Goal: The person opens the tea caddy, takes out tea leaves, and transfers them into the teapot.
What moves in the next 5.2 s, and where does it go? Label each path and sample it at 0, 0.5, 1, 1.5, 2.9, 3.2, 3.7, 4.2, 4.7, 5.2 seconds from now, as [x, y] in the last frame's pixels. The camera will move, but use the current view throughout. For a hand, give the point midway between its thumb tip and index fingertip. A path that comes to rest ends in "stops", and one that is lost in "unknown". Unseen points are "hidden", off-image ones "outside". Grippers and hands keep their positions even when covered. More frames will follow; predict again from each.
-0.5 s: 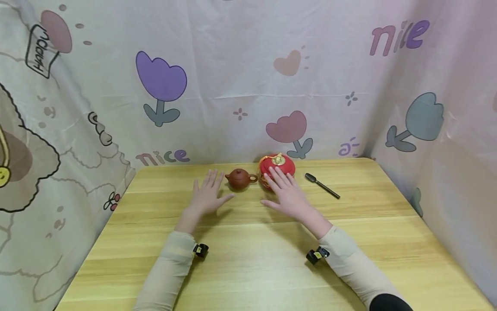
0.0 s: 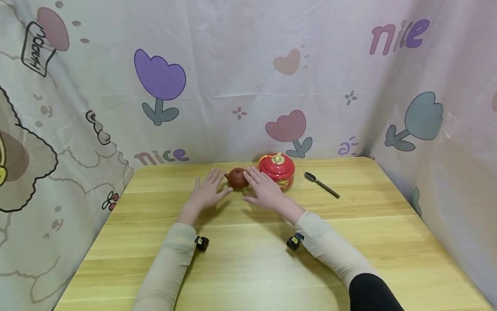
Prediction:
brown clay teapot: [238, 181] [237, 181] [238, 183] [240, 189] [259, 205] [266, 208] [274, 212] [278, 214] stops
brown clay teapot lid: [238, 172] [237, 172] [238, 174] [241, 181] [260, 197] [267, 200] [275, 203] [278, 205] stops
left hand: [222, 180] [226, 181] [227, 185] [229, 193] [248, 214] [255, 217] unknown
right hand: [238, 186] [235, 185] [236, 188] [240, 197] [261, 214] [268, 216] [278, 220] [282, 222] [287, 213] [280, 203]

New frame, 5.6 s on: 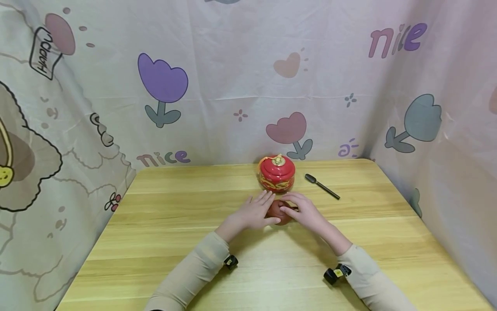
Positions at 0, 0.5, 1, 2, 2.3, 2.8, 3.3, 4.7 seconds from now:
brown clay teapot lid: [279, 206] [279, 205] [280, 205] [301, 205] [305, 206] [308, 206] [312, 206] [316, 210]
right hand: [277, 205] [276, 206] [277, 204] [299, 203] [303, 205] [307, 204] [310, 206] [316, 205]

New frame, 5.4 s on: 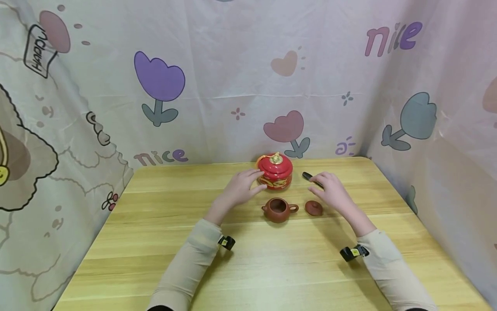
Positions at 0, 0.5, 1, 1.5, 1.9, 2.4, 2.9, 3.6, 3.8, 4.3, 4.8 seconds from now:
red tea caddy lid with gold knob: [276, 162] [276, 162] [276, 162] [276, 162] [277, 162] [277, 162] [277, 161] [271, 159] [268, 160] [260, 163] [251, 165]
left hand: [261, 180] [262, 167] [267, 160] [273, 157] [273, 159] [272, 160] [272, 159] [265, 156] [263, 157] [253, 159] [243, 162]
right hand: [306, 185] [294, 170] [283, 168] stops

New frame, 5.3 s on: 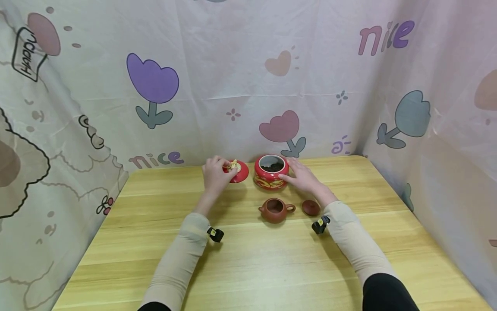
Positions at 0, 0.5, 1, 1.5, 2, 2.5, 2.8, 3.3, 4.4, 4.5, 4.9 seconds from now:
red tea caddy lid with gold knob: [235, 170] [229, 176] [227, 182] [225, 187] stops
left hand: [227, 168] [221, 174] [218, 180] [217, 184] [214, 188] [214, 188] [213, 186] [225, 182] [258, 167] [260, 165] [263, 163]

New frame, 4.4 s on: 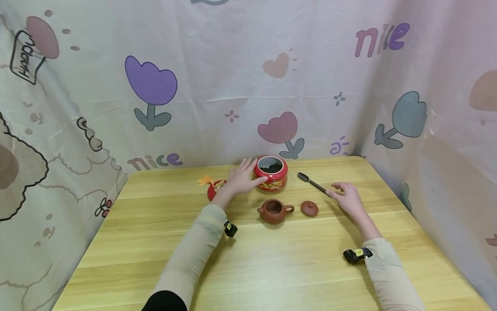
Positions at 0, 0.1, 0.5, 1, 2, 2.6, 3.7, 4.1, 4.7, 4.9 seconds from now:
black tea scoop: [315, 184] [315, 184] [315, 184] [315, 184] [315, 177] [300, 160] [280, 163] [278, 164] stops
right hand: [328, 188] [328, 190] [326, 192] [327, 194] [330, 183] [319, 165] [290, 161] [282, 163] stops

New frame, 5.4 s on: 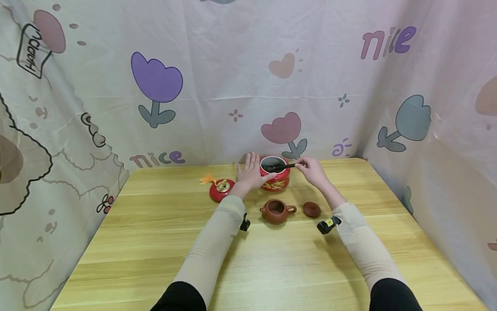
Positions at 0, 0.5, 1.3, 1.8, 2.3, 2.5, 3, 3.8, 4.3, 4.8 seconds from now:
black tea scoop: [287, 166] [293, 166] [299, 165] [304, 169] [301, 182] [298, 187] [298, 198] [295, 201] [293, 200] [297, 187]
scoopful of dark tea leaves: hidden [275, 165] [282, 163] [287, 167] [283, 179] [281, 185] [280, 200] [277, 204] [275, 207] [275, 208]
right hand: [292, 165] [301, 164] [310, 164] [320, 170] [319, 182] [317, 187] [314, 198] [306, 201] [304, 200] [311, 187]

